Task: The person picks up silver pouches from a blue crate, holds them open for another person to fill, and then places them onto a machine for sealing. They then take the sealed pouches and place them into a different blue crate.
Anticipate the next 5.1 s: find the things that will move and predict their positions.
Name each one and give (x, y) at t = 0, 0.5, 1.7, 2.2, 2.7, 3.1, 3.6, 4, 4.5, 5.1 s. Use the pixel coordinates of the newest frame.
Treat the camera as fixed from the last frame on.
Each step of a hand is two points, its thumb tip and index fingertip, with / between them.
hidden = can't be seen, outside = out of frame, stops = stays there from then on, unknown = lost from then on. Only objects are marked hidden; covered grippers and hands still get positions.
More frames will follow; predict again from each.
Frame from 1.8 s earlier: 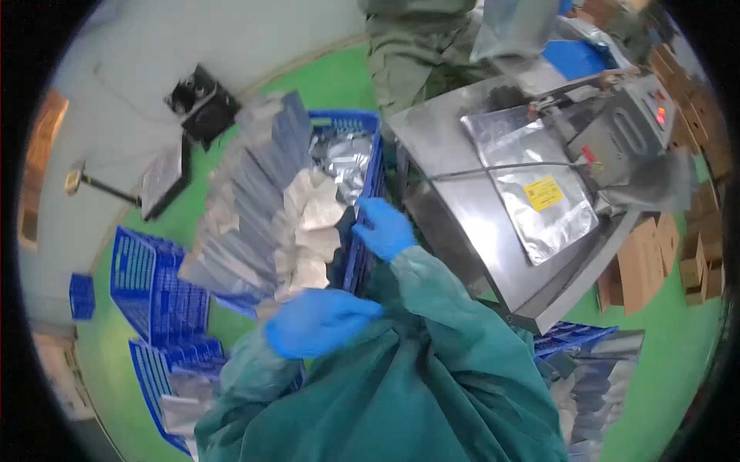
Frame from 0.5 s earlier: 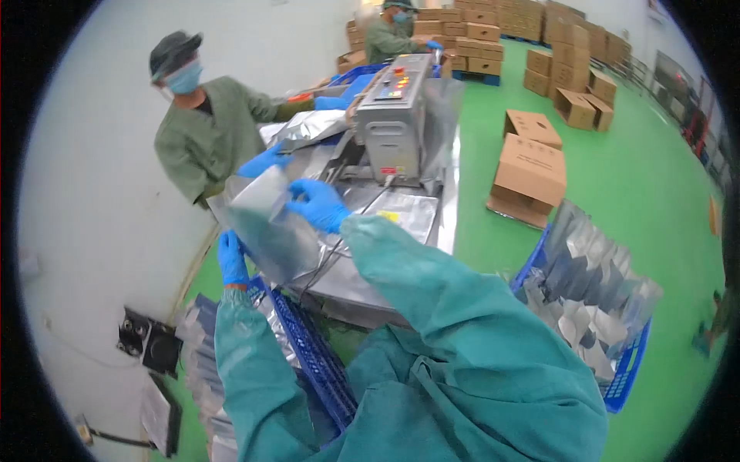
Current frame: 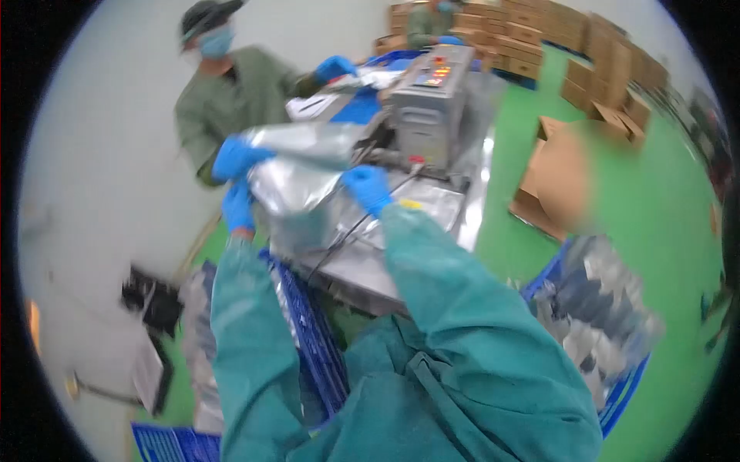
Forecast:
silver foil pouch: (301, 185) hidden (291, 124) (291, 124) hidden hidden hidden hidden hidden hidden
silver foil pouch: (258, 341) (258, 341) (274, 210) (292, 224) (292, 198) (294, 174) (297, 139) (297, 139) hidden hidden
silver foil pouch: (271, 369) (271, 369) (271, 369) (271, 369) (271, 369) (279, 377) (219, 301) (278, 200) (296, 182) (310, 180)
left hand: (241, 180)/(246, 176) (218, 348)/(224, 337) (233, 211)/(238, 210) (236, 208)/(232, 209) (235, 381)/(240, 363) (277, 395)/(273, 385) (176, 301)/(178, 303) (236, 203)/(236, 207) (226, 241)/(230, 238) (277, 414)/(277, 411)
right hand: (343, 179)/(343, 179) (304, 270)/(303, 268) (310, 176)/(313, 172) (321, 178)/(324, 180) (299, 219)/(298, 215) (307, 381)/(310, 375) (249, 283)/(257, 280) (320, 168)/(326, 169) (335, 156)/(343, 153) (335, 149)/(340, 142)

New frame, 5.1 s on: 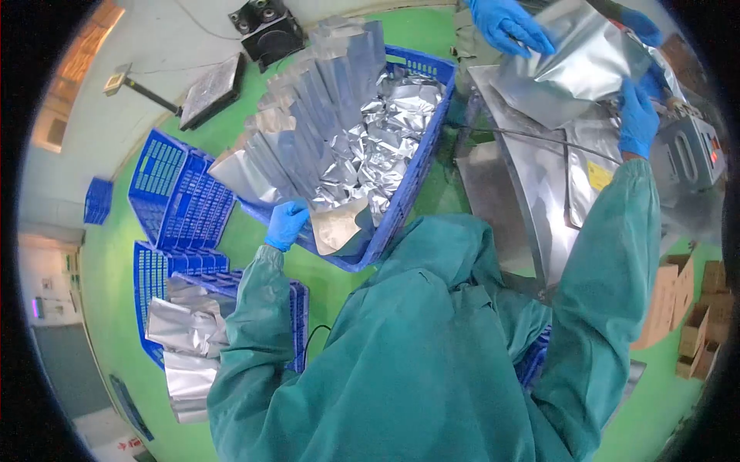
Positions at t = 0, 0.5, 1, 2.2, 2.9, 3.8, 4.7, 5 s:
silver foil pouch: (572, 67) (612, 45) hidden hidden hidden hidden hidden hidden
silver foil pouch: (341, 228) (454, 88) (567, 63) (577, 82) outside outside hidden hidden
silver foil pouch: (243, 176) (243, 176) (243, 176) (243, 176) (229, 168) (581, 64) (578, 64) (599, 43)
left hand: (310, 218)/(313, 214) (371, 53)/(373, 48) (539, 6)/(538, 10) (213, 121)/(211, 109) (225, 144)/(228, 149) outside (541, 26)/(531, 27) (502, 18)/(501, 14)
right hand: (626, 81)/(627, 81) (552, 113)/(547, 103) (605, 98)/(598, 85) (627, 113)/(620, 113) (628, 95)/(628, 90) (605, 91)/(601, 92) (629, 116)/(625, 121) (636, 114)/(631, 108)

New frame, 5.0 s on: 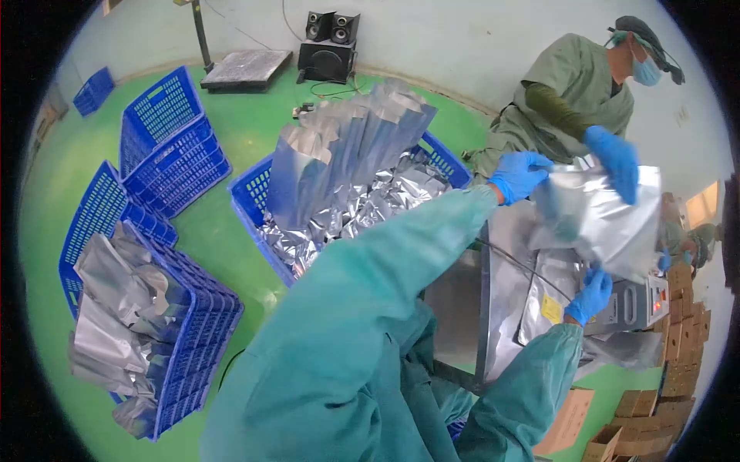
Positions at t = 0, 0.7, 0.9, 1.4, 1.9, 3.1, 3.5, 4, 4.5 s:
silver foil pouch: (601, 217) (656, 211) (656, 211) (656, 211) (656, 211) hidden hidden hidden hidden
silver foil pouch: (295, 179) (300, 183) (296, 178) (400, 132) (554, 203) (622, 212) (622, 212) (622, 212) hidden
silver foil pouch: hidden hidden hidden hidden (335, 161) (320, 162) (389, 150) (548, 168) (546, 205)
left hand: (544, 171)/(544, 166) (287, 152)/(290, 150) (284, 155)/(285, 151) (323, 76)/(321, 76) (534, 148)/(527, 146) (309, 137)/(305, 135) (351, 109)/(349, 109) (519, 93)/(519, 100) (539, 149)/(536, 152)
right hand: (601, 268)/(599, 262) (313, 203)/(333, 201) (306, 193)/(314, 198) (448, 153)/(444, 151) (588, 241)/(581, 243) (540, 224)/(532, 224) (432, 219)/(438, 210) (550, 214)/(552, 197) (575, 247)/(573, 250)

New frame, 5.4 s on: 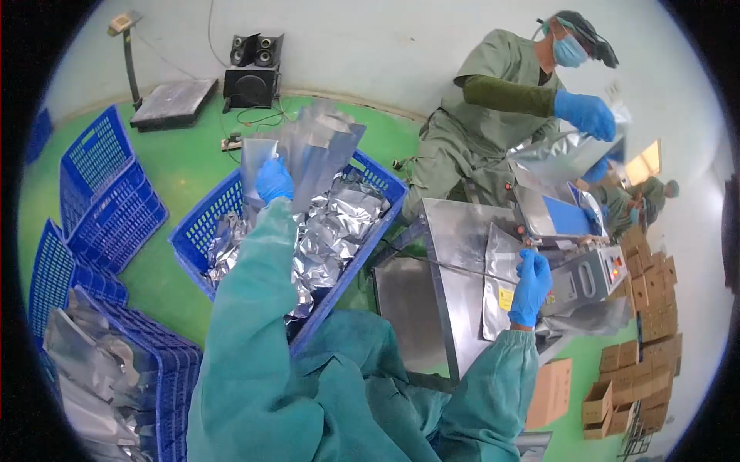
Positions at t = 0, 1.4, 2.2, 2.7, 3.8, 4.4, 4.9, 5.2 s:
silver foil pouch: (264, 173) (543, 246) (552, 189) (552, 189) (552, 189) hidden hidden hidden
silver foil pouch: (303, 167) (303, 167) (303, 167) (303, 167) (425, 158) (514, 198) (524, 159) (524, 159)
silver foil pouch: hidden hidden (340, 172) (340, 172) (340, 172) (340, 172) (340, 172) (348, 153)
blue plastic crate: (295, 237) (295, 237) (295, 237) (292, 241) (293, 222) stops
left hand: (283, 160)/(277, 165) (523, 201)/(520, 195) (329, 248)/(317, 235) (221, 281)/(200, 256) (386, 137)/(386, 131) (501, 160)/(493, 154) (436, 162)/(430, 139) (324, 135)/(312, 119)
right hand: (530, 254)/(524, 255) (530, 257)/(534, 254) (539, 264)/(535, 267) (505, 285)/(505, 284) (467, 142)/(465, 146) (556, 220)/(551, 232) (571, 232)/(571, 231) (386, 188)/(395, 193)

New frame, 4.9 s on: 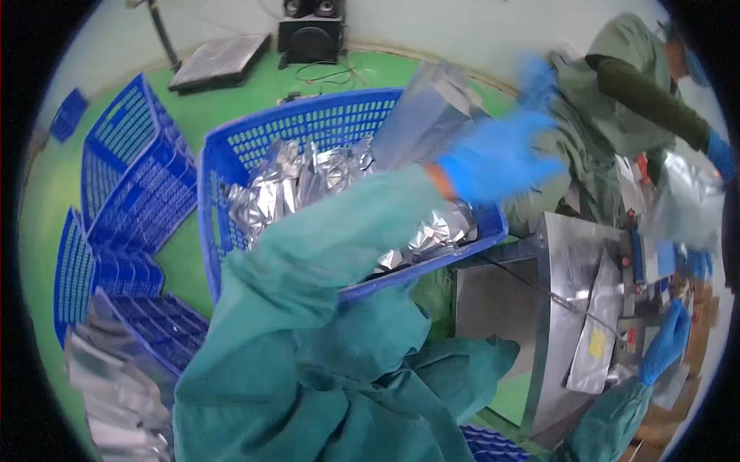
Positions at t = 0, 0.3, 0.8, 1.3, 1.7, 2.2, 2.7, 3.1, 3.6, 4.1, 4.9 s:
silver foil pouch: (419, 121) (423, 125) (451, 99) (647, 249) (637, 280) (705, 215) (705, 215) hidden hidden hidden hidden
silver foil pouch: hidden hidden hidden (446, 119) (446, 119) (446, 119) (469, 137) (652, 193) (651, 256) (624, 276) (673, 219)
left hand: (561, 167)/(554, 124) (388, 91)/(373, 68) (372, 82)/(374, 82) (643, 185)/(631, 186) (631, 223)/(625, 215) (410, 94)/(411, 84) (472, 89)/(467, 94) (670, 104)/(660, 106) (656, 177)/(652, 178) (329, 144)/(342, 138) (308, 161)/(313, 161)
right hand: (676, 306)/(675, 302) (473, 184)/(485, 191) (492, 83)/(497, 94) (686, 302)/(685, 292) (664, 335)/(655, 341) (661, 344)/(655, 344) (600, 381)/(599, 381) (616, 260)/(620, 252) (652, 300)/(653, 295) (657, 304)/(658, 300) (615, 304)/(620, 293)

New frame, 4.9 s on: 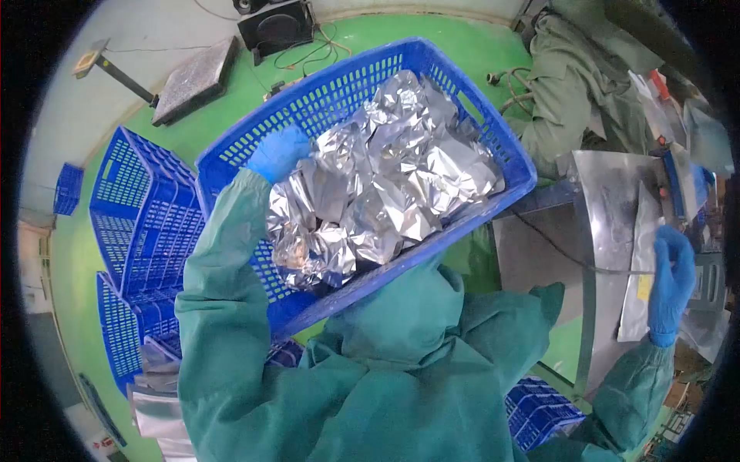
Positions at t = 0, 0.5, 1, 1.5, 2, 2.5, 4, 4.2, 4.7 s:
crumpled silver foil pouch: (314, 179) (622, 117) (685, 205) (646, 210) hidden hidden hidden hidden hidden
crumpled silver foil pouch: hidden hidden hidden (280, 176) (281, 178) (282, 184) (722, 202) (673, 230) (685, 218)
right hand: (662, 246)/(666, 233) (633, 189)/(634, 182) (706, 262)/(701, 256) (716, 251)/(710, 262) unknown

